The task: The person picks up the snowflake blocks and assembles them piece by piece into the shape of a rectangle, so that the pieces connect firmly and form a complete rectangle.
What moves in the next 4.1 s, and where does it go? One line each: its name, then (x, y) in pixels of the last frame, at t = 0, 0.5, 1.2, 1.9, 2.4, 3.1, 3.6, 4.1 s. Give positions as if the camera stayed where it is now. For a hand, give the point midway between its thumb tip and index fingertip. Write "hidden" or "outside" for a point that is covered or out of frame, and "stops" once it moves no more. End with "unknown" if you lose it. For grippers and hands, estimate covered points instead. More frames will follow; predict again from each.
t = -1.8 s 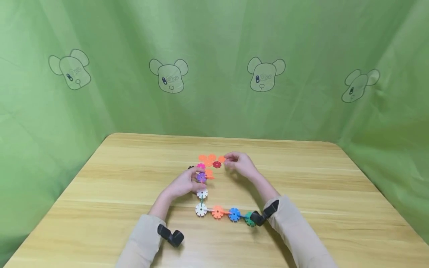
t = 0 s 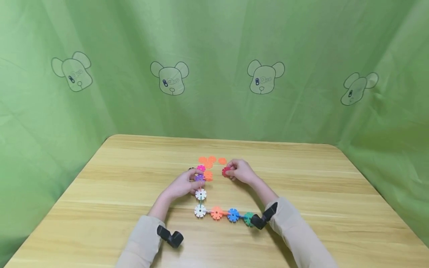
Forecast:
red snowflake block: (227, 172) (224, 176) (222, 175) (221, 177) (220, 176) (217, 179) stops
left hand: (215, 178) (216, 176) (218, 176) (220, 176) (220, 176) (223, 179) stops
right hand: (236, 171) (233, 176) (232, 174) (231, 177) (231, 177) (228, 178) (228, 180) (231, 177)

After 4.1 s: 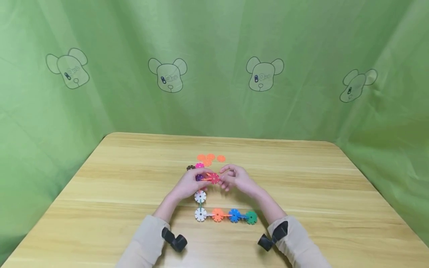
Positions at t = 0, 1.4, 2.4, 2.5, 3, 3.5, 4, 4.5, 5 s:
orange snowflake block: (221, 159) (222, 158) (232, 170) (231, 171) (226, 176) (222, 178) (221, 178) stops
right hand: (230, 175) (232, 158) (242, 168) (241, 169) (236, 176) (232, 179) stops

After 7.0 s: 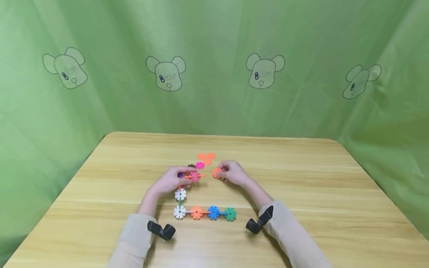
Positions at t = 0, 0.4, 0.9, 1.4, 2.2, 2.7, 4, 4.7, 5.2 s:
multicolored snowflake block assembly: (188, 208) (190, 208) (191, 208) (193, 208) (197, 212) stops
orange snowflake block: (217, 173) (216, 174) (214, 175) (214, 175) (212, 176) stops
orange snowflake block: (212, 156) (212, 156) (212, 156) (212, 156) (212, 156) (212, 156) (211, 156) (222, 159) (223, 169)
right hand: (227, 173) (225, 174) (224, 173) (224, 173) (222, 174) (222, 174) (222, 153) (232, 158) (234, 167)

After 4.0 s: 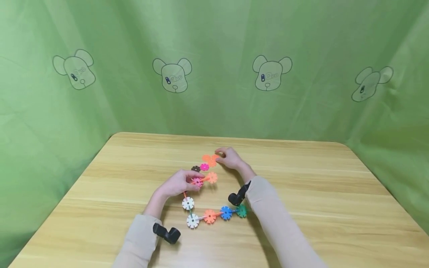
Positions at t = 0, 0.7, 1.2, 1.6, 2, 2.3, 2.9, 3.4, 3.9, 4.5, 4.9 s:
multicolored snowflake block assembly: (200, 214) (200, 214) (201, 215) (202, 214) (202, 214) (203, 215) (203, 215) (204, 217) (207, 220) (206, 221) (207, 224)
red snowflake block: (198, 182) (198, 182) (198, 183) (199, 182) (199, 182) (200, 182) (200, 183) (201, 184) (201, 185) (198, 189) (196, 192)
orange snowflake block: (216, 158) (227, 161) (228, 171) (225, 173) (223, 174) (223, 175) (223, 177) (224, 177) (223, 179) (219, 179) (217, 178)
left hand: (213, 182) (213, 182) (214, 182) (214, 182) (215, 182) (215, 182) (216, 184) (218, 184) (222, 183) stops
right hand: (227, 155) (237, 160) (238, 170) (236, 173) (233, 174) (232, 176) (232, 179) stops

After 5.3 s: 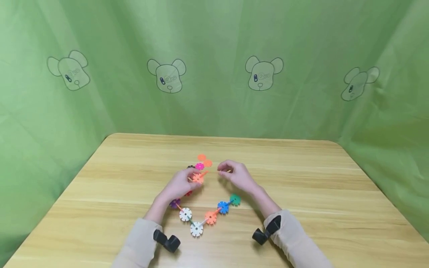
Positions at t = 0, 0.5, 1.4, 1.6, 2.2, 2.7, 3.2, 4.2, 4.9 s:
multicolored snowflake block assembly: (199, 221) (197, 220) (196, 222) (196, 222) (196, 222) (196, 221) (196, 222) (195, 226) (193, 227)
orange snowflake block: (198, 179) (191, 178) (194, 179) (195, 179) (198, 180) (199, 181) (201, 181) (203, 185) (201, 187)
orange snowflake block: (204, 174) (197, 172) (200, 173) (202, 174) (205, 175) (206, 176) (207, 178) (209, 180) (208, 182)
orange snowflake block: (208, 163) (208, 163) (210, 164) (213, 165) (217, 171) (216, 172) (215, 174) (216, 177) (215, 179)
right hand: (229, 170) (226, 160) (220, 164) (223, 165) (226, 170) (226, 170) (225, 172) (226, 175) (225, 178)

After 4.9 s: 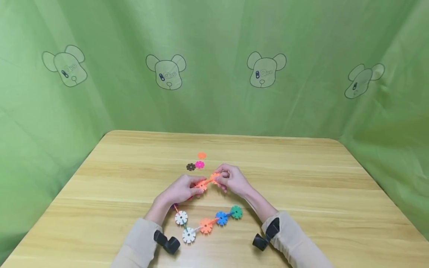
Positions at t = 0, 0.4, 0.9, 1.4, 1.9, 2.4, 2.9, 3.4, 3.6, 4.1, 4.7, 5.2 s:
multicolored snowflake block assembly: (193, 226) (193, 226) (199, 227) (200, 230) (201, 232) (197, 224) (196, 221) (198, 223) (200, 223) (203, 224) (214, 226) (215, 226)
red snowflake block: hidden (189, 197) (190, 198) (188, 201) (186, 202) (179, 200) (176, 199) (178, 201) (179, 202) (183, 202) (195, 205) (198, 206)
orange snowflake block: hidden hidden hidden (193, 194) (191, 196) (183, 192) (178, 191) (181, 193) (182, 194) (186, 193) (198, 197) (200, 199)
orange snowflake block: (202, 185) (201, 184) (201, 183) (198, 190) (196, 191) (188, 185) (182, 184) (183, 186) (185, 186) (188, 186) (200, 190) (202, 191)
orange snowflake block: (208, 181) (208, 180) (207, 178) (202, 178) (196, 178) (190, 178) hidden hidden hidden hidden hidden (202, 183)
orange snowflake block: (215, 178) (215, 177) (212, 174) (207, 175) (204, 175) (192, 170) (186, 168) (187, 170) (188, 171) (190, 170) (200, 173) (202, 174)
bright pink snowflake block: (200, 165) (200, 165) (200, 165) (200, 165) (200, 165) (200, 165) (199, 165) (200, 165) (202, 165) (211, 168) (212, 171) (212, 173)
left hand: (216, 183) (215, 182) (216, 180) (215, 175) (214, 175) (204, 170) (198, 169) (199, 171) (200, 170) (204, 171) (214, 173) (216, 174)
right hand: (225, 176) (224, 176) (223, 172) (221, 173) (219, 173) (221, 161) (212, 159) (211, 165) (213, 164) (221, 165) (223, 172) (223, 174)

